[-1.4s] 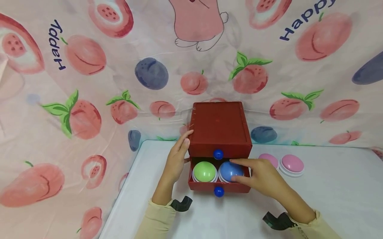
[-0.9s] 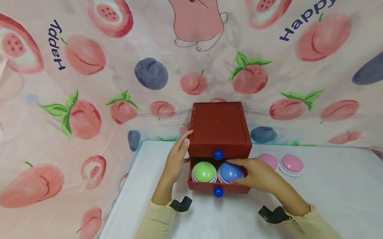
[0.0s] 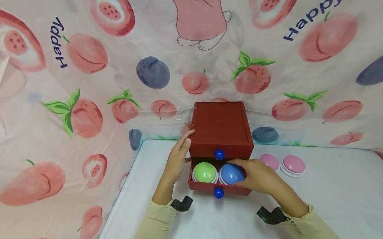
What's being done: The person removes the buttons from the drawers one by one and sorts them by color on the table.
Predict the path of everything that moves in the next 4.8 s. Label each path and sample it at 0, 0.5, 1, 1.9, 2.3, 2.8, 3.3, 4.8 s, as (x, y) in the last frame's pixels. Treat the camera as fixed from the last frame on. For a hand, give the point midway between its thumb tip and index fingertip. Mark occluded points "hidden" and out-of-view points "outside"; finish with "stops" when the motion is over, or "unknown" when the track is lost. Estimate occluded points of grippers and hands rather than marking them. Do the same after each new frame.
blue round button: (232, 174) (232, 174) (233, 174) (239, 171) (247, 170) (263, 168) (273, 172) (274, 183)
right hand: (230, 176) (230, 176) (231, 174) (237, 170) (245, 169) (260, 167) (271, 172) (274, 182)

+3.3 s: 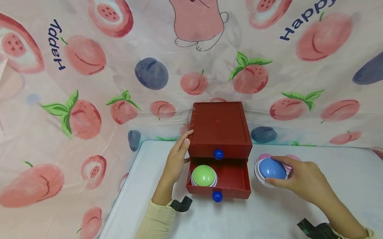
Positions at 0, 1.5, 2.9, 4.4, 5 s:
blue round button: (271, 171) (273, 183) (273, 185) hidden (275, 185)
right hand: (269, 171) (273, 181) (272, 184) (243, 172) (213, 173)

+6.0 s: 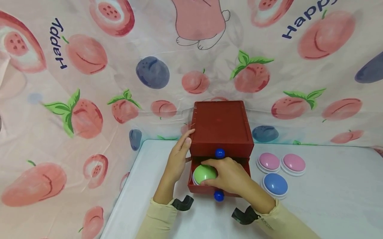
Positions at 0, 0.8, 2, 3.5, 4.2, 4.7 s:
green round button: (205, 175) (208, 174) (224, 172) (284, 184) (285, 203) (286, 210)
right hand: (202, 173) (206, 173) (222, 173) (282, 183) (284, 200) (285, 207)

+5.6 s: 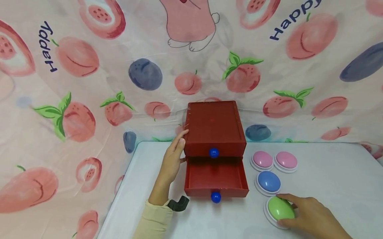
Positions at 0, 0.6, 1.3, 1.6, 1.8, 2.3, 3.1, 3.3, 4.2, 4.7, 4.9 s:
red drawer with blue knob: (216, 182) (216, 182) (216, 182) (216, 182) (216, 182) (216, 182) (215, 179) (215, 175) (213, 168) stops
right hand: (277, 210) (276, 206) (274, 204) (268, 194) (258, 189) (239, 191) (235, 185) (234, 181) (226, 174) (209, 180) (209, 178)

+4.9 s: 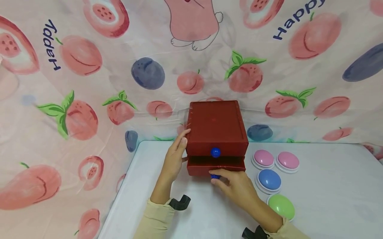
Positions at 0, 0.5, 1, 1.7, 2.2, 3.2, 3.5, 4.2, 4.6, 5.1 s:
red drawer with blue knob: hidden hidden hidden (214, 171) (214, 171) (214, 171) (215, 171) (215, 174) (215, 178) (215, 184)
right hand: (211, 178) (212, 176) (212, 171) (211, 166) (212, 167) (212, 177) (212, 175) (213, 183) (214, 194) (216, 205)

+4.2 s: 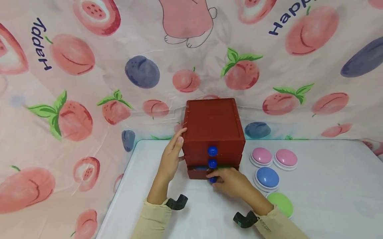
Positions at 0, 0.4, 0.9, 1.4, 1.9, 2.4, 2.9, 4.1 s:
red drawer with blue knob: (212, 173) (212, 177) (213, 182) (212, 184) (212, 184) (212, 184) (213, 187) (213, 187)
right hand: (211, 182) (211, 192) (213, 204) (210, 205) (216, 184) (219, 179) (220, 182) (224, 184)

